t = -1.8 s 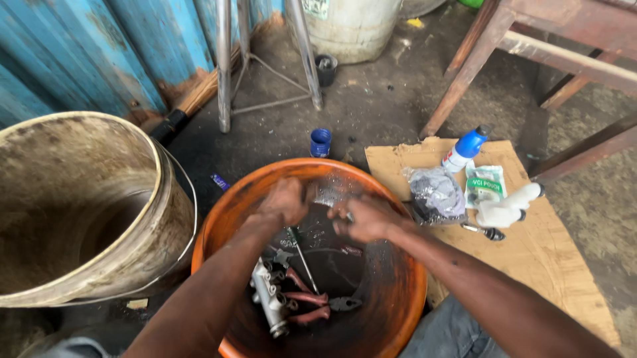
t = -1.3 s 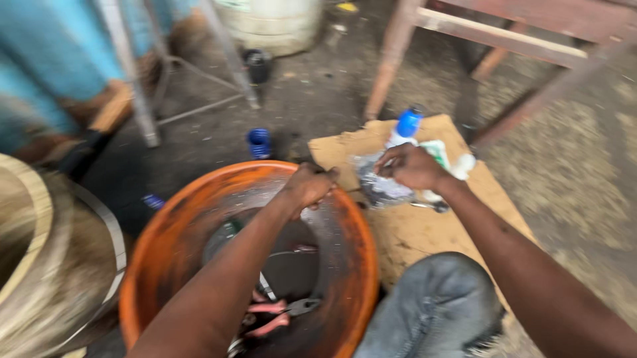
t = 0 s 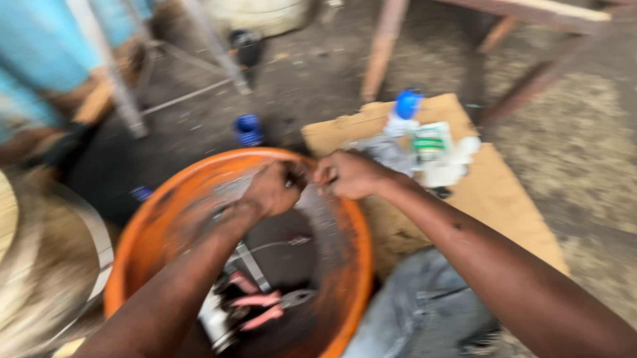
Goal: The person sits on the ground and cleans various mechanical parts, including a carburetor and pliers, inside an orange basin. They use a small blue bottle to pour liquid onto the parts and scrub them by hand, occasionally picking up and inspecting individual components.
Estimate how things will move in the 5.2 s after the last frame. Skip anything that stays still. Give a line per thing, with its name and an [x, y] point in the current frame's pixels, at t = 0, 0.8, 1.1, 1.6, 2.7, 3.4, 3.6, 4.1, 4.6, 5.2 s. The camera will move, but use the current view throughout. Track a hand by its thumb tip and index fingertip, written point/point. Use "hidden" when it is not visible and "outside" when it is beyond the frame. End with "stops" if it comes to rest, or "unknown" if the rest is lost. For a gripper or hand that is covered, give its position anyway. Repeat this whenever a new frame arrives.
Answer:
silver metal cylinder body: [214, 318] [209, 323] [205, 327] [214, 333] [186, 342] [186, 342] [186, 342] [190, 357] outside outside
pliers with one red and one bare handle: [239, 275] [222, 280] [229, 271] [243, 297] [243, 297] [243, 297] [243, 297] [243, 297] [233, 297] [224, 282]
small metal washer: hidden hidden hidden hidden [202, 250] hidden hidden hidden [255, 252] [241, 235]
small metal fittings: [367, 194] [377, 203] stops
left hand: [303, 184]/[302, 182] [161, 303]/[178, 291] [137, 326]/[146, 322] [189, 318]/[179, 316] [193, 256]/[199, 247] [215, 273]/[214, 243] [230, 288]/[229, 252] [227, 331]/[229, 302] [217, 326]/[216, 312] [193, 286]/[211, 256]
right hand: [322, 197]/[321, 183] [280, 262]/[267, 251] [282, 240]/[270, 233] [268, 250]/[249, 243] [218, 240]/[213, 244] [262, 231]/[234, 224] [250, 240]/[244, 235] [281, 274]/[279, 275] [265, 253]/[248, 252] [238, 237]/[230, 230]

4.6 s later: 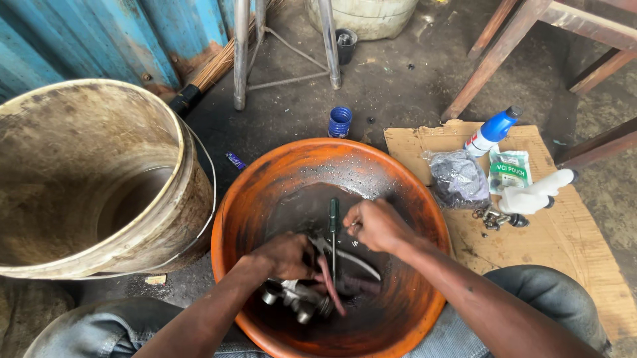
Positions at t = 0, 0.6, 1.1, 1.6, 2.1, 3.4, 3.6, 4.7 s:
silver metal cylinder body: [297, 295] [297, 295] [297, 295] [297, 295] [301, 284] [273, 218] [280, 219] [290, 208]
pliers with one red and one bare handle: [327, 260] [320, 240] [274, 254] stops
small metal washer: [353, 228] [347, 209] [414, 210] [474, 210] hidden hidden hidden hidden
left hand: [317, 277]/[313, 267] [301, 237]/[319, 218] [299, 222]/[304, 213] [303, 234]/[307, 218] [294, 294]/[296, 274] [263, 179]/[293, 198] [267, 184]/[293, 196] [288, 194]/[302, 199]
right hand: [363, 232]/[347, 226] [343, 210]/[337, 202] [400, 194]/[398, 194] [477, 203]/[475, 201] [410, 204]/[412, 197] [354, 239]/[352, 244] [343, 222]/[340, 235] [323, 281]/[295, 210]

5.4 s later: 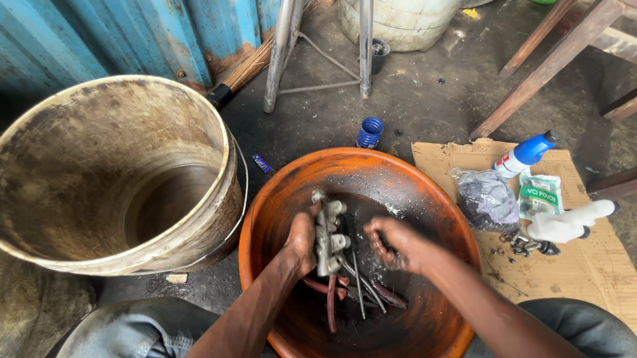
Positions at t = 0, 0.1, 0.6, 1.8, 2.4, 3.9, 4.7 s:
silver metal cylinder body: [326, 236] [334, 243] [340, 269] [324, 239] [334, 254] [331, 250] [333, 245]
small reddish scrubbing piece: [390, 295] [390, 295] [390, 295] [390, 303] [378, 223] hidden hidden
left hand: [317, 207]/[344, 220] [326, 216]/[351, 233] [332, 218]/[353, 232] [311, 203]/[334, 225] [340, 226]/[352, 246] [339, 217]/[353, 229] [340, 215]/[351, 225]
right hand: [367, 229]/[366, 243] [354, 226]/[349, 236] [324, 240]/[341, 191] [393, 305]/[377, 268] [392, 233]/[367, 221] [353, 250]/[336, 254] [359, 249]/[340, 253]

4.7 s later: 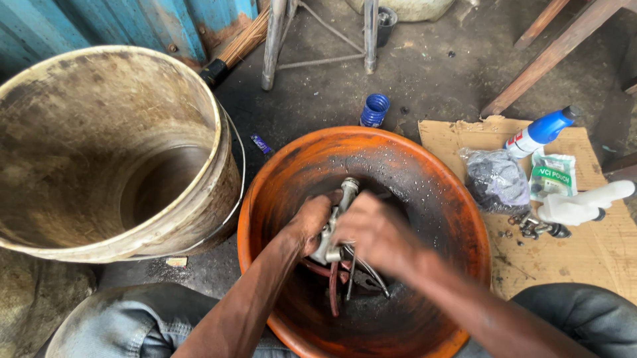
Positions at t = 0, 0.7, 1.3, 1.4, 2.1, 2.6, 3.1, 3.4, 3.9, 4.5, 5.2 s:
silver metal cylinder body: [331, 227] [329, 236] [336, 224] [333, 234] [330, 213] [324, 212] [335, 210] [327, 211] [331, 212] [329, 205] [334, 208]
small reddish scrubbing piece: hidden hidden hidden hidden [386, 192] [366, 232] hidden hidden hidden [346, 223] [379, 193]
left hand: [339, 196]/[350, 206] [337, 202]/[353, 215] [341, 194]/[357, 211] [339, 198]/[357, 213] [325, 186]/[349, 194] [326, 184]/[320, 184] [342, 193]/[335, 192] [337, 186]/[331, 185] [340, 185]/[336, 187] [337, 180]/[328, 179] [336, 182]/[347, 191]
right hand: [358, 231]/[339, 235] [348, 229]/[331, 236] [345, 241]/[329, 242] [346, 229]/[328, 235] [392, 202]/[378, 192] [358, 221]/[358, 213] [348, 225]/[345, 220] [349, 224]/[345, 217] [351, 228]/[347, 221] [345, 221]/[342, 215] [374, 203]/[371, 195]

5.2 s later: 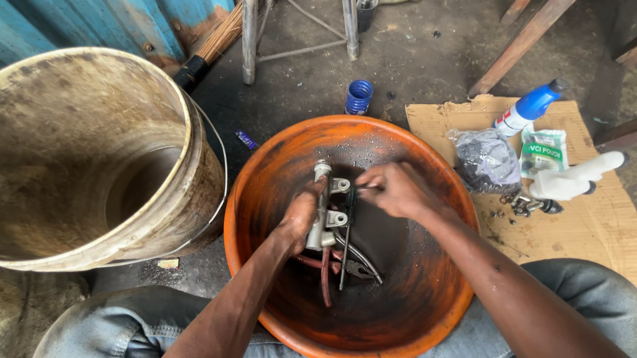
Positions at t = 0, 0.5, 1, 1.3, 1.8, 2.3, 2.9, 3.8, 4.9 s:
silver metal cylinder body: [321, 207] [319, 216] [319, 221] [320, 220] [319, 219] [319, 211] [318, 208] [320, 213] [317, 214]
small reddish scrubbing piece: [366, 189] hidden hidden hidden hidden [345, 209] hidden hidden [342, 228]
left hand: [321, 181]/[334, 189] [326, 192]/[346, 208] [327, 194]/[345, 209] [328, 191]/[342, 210] [325, 191]/[344, 208] [319, 184]/[326, 191] [317, 181]/[309, 184] [322, 182]/[314, 183] [322, 185]/[338, 207]
right hand: [362, 199]/[359, 191] [352, 227]/[333, 232] [344, 224]/[328, 235] [349, 221]/[330, 228] [345, 221]/[330, 234] [344, 214]/[341, 204] [335, 225]/[334, 216] [335, 226]/[342, 201] [340, 229]/[328, 219]

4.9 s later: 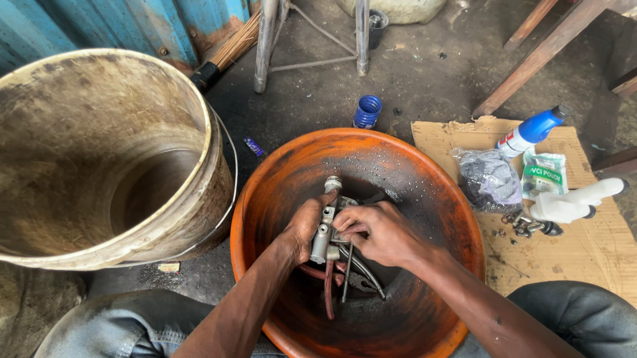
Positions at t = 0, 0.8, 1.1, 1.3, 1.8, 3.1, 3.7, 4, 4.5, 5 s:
silver metal cylinder body: [325, 221] [327, 230] [319, 220] [322, 218] [325, 217] [330, 241] [328, 215] [320, 204] [312, 210] [322, 211]
small reddish scrubbing piece: [350, 236] [362, 219] [366, 213] [348, 223] [346, 223] hidden hidden [358, 230] [334, 226] [329, 230]
left hand: [332, 192]/[347, 215] [337, 200]/[344, 218] [315, 189]/[338, 199] [320, 189]/[342, 202] [323, 188]/[346, 211] [334, 209]/[351, 219] [326, 185]/[336, 194] [302, 179]/[333, 187] [290, 180]/[320, 189] [301, 181]/[329, 191]
right hand: [349, 236]/[337, 226] [360, 239]/[344, 247] [349, 220]/[348, 212] [336, 221]/[341, 222] [335, 226]/[337, 221] [344, 229]/[332, 237] [352, 240]/[335, 241] [361, 233]/[356, 231] [344, 232]/[332, 227] [355, 226]/[342, 230]

